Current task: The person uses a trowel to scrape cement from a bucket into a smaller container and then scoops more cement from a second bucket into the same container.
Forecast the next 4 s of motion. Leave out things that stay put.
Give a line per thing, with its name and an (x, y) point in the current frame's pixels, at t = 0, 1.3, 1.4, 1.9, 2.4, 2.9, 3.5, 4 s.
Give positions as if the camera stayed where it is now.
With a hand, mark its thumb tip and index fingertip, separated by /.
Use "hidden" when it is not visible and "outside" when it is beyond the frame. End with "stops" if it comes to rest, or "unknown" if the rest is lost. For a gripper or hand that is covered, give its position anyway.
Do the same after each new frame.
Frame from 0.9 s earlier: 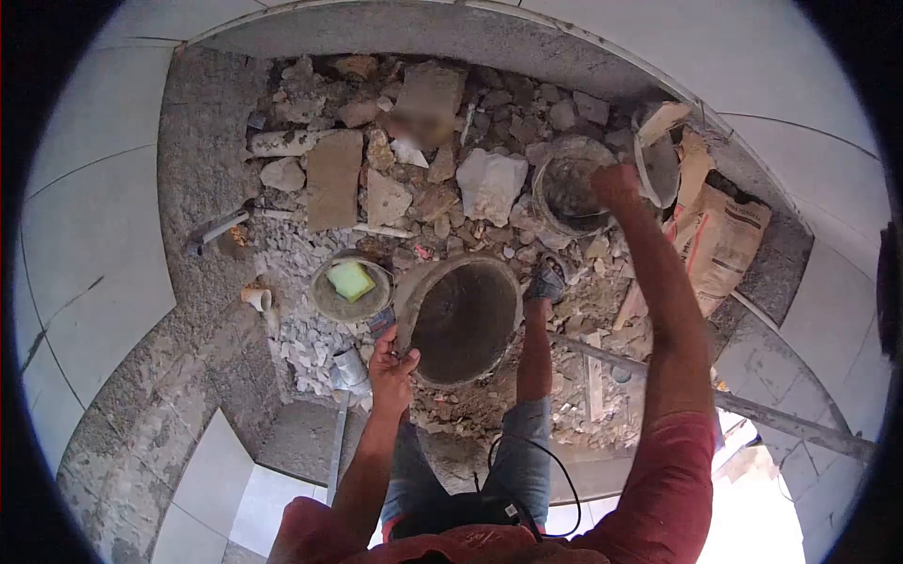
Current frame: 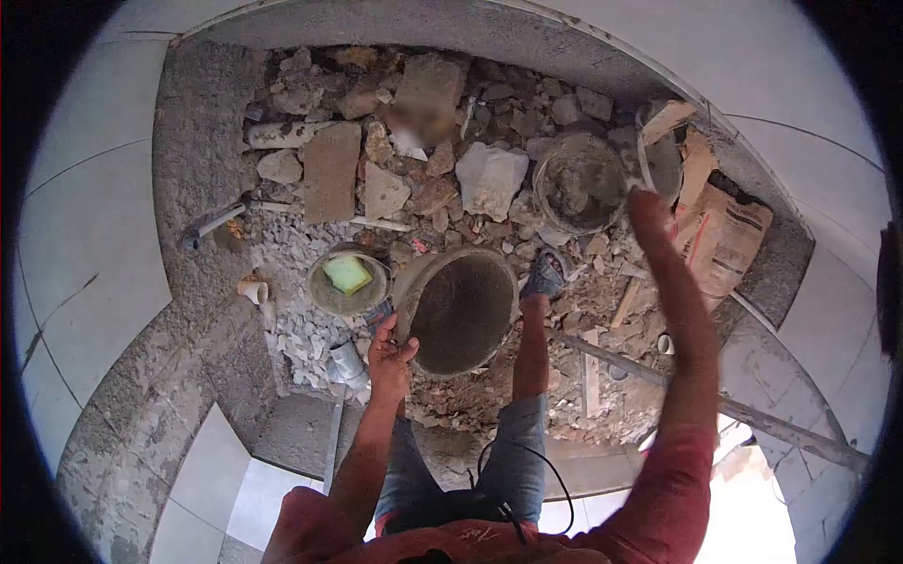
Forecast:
large grey cement bucket: (456, 310) (472, 304) (471, 304) (487, 294) (523, 307) (494, 298) (485, 328) outside
wooden-handled trowel: (614, 185) (586, 197) (586, 199) (609, 201) (629, 230) (620, 215) (634, 273) outside
left hand: (417, 344)/(397, 313) (434, 333)/(413, 305) (433, 333)/(413, 304) (448, 322)/(429, 295) (482, 332)/(467, 303) (452, 330)/(435, 298) (426, 368)/(402, 328) (225, 546)/(186, 508)
right hand: (634, 204)/(638, 204) (597, 222)/(602, 221) (590, 240)/(597, 236) (638, 238)/(645, 225) (627, 272)/(635, 269) (622, 263)/(629, 254) (627, 307)/(631, 312) outside

